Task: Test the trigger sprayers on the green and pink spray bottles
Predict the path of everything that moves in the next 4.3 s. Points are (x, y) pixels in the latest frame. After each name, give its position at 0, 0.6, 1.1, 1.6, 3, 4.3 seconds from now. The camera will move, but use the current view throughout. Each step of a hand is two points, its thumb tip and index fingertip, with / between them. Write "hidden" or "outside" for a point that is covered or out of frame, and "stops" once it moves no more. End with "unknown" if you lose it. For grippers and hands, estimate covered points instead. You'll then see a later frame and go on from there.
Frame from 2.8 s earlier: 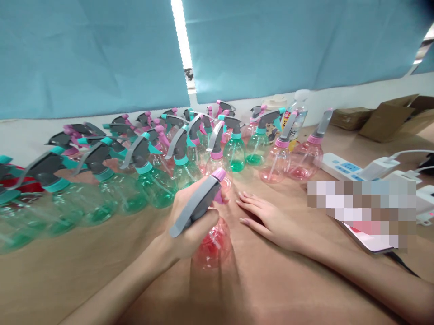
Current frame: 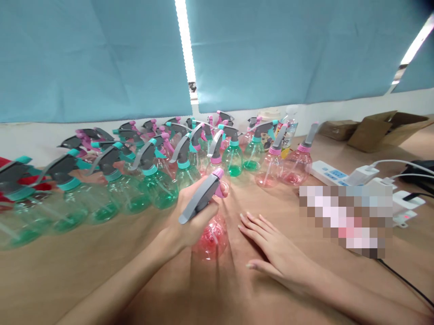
left hand: (214, 206)/(221, 199) (216, 204)/(223, 198) (217, 202)/(227, 192) (218, 201)/(221, 196) (218, 201)/(217, 201) (216, 202)/(206, 203)
right hand: (245, 268)/(237, 227) (247, 252)/(237, 228) (245, 219)/(240, 205) (242, 205)/(240, 197) stops

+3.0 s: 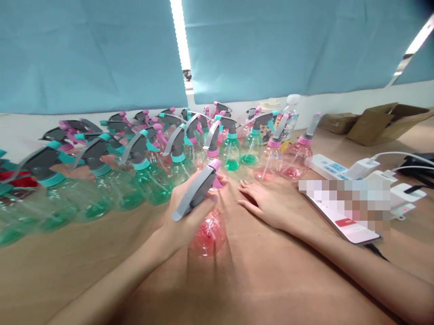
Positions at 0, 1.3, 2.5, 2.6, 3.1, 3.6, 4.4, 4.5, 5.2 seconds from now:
pink spray bottle with grey trigger head: (207, 218) (205, 217) (204, 216) (204, 216) (203, 218) (203, 220) (220, 207) (226, 202) (248, 167)
left hand: (214, 197)/(213, 197) (212, 198)/(201, 200) (211, 196)/(207, 199) (211, 196)/(209, 199) (211, 199)/(212, 197) (212, 200)/(214, 201) (230, 180)/(233, 174) (234, 177)/(236, 171) (241, 188)/(236, 167)
right hand: (240, 202)/(236, 192) (240, 201)/(238, 192) (241, 202)/(237, 192) (241, 202)/(237, 192) (241, 201)/(236, 192) (241, 202)/(236, 194) (231, 241)/(227, 192) (231, 242)/(228, 189) (244, 181)/(249, 165)

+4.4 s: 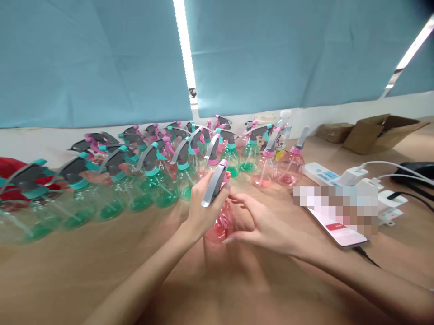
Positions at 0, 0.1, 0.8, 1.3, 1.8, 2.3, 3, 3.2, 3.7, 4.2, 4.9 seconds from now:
pink spray bottle with grey trigger head: (218, 208) (223, 203) (244, 174) (240, 169) (243, 166) stops
pink spray bottle with grey trigger head: (267, 162) (267, 162) (267, 162) (267, 162) (267, 162) (267, 158) (248, 197) (230, 201) stops
left hand: (227, 185)/(230, 180) (231, 183)/(233, 178) (239, 193)/(234, 174) (227, 226)/(233, 222) (243, 217)/(248, 215) (265, 219)/(266, 219) (259, 234)/(257, 229) (254, 247)/(253, 229) (296, 269)/(283, 245) unknown
right hand: (228, 238)/(225, 196) (228, 239)/(226, 193) (242, 186)/(246, 172) (238, 177)/(245, 166) (271, 166)/(275, 162) (259, 160)/(268, 153) (238, 198)/(250, 187) (218, 203)/(235, 183) (243, 210)/(258, 187) (239, 221)/(250, 195) (262, 192)/(260, 192)

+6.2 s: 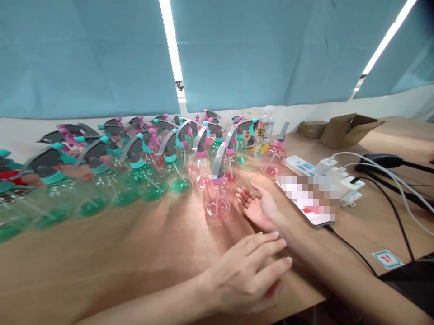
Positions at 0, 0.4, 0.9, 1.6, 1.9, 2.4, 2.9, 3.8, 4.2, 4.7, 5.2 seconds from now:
pink spray bottle with grey trigger head: (218, 190) (218, 189) (202, 206) (198, 210) (198, 209) (197, 208) stops
left hand: (279, 281)/(290, 263) (211, 208)/(216, 202) (212, 185)/(207, 167) (201, 194)/(212, 179) (203, 193)/(212, 181) (202, 193)/(211, 183) (201, 195)/(207, 194) unknown
right hand: (248, 187)/(245, 188) (224, 219)/(224, 178) unknown

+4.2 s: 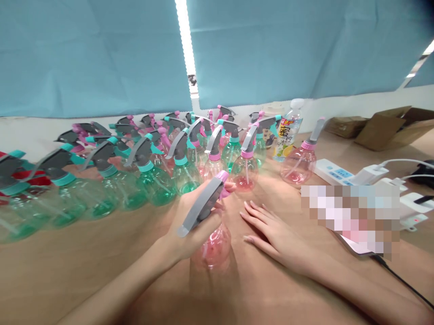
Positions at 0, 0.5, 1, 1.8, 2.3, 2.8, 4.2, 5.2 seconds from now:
left hand: (221, 215)/(235, 198) (219, 212)/(233, 191) (220, 213)/(231, 200) (215, 218)/(224, 214) (214, 214)/(228, 201) (215, 214)/(229, 191) (213, 215)/(225, 207) (222, 212)/(231, 196)

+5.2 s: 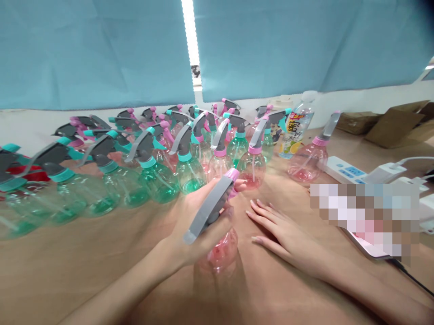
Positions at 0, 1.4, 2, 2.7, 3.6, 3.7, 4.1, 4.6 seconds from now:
left hand: (231, 213)/(241, 195) (223, 215)/(242, 193) (223, 215)/(236, 205) (226, 208)/(234, 188) (228, 208)/(232, 194) (227, 208)/(230, 194) (228, 212)/(229, 207) (230, 208)/(227, 210)

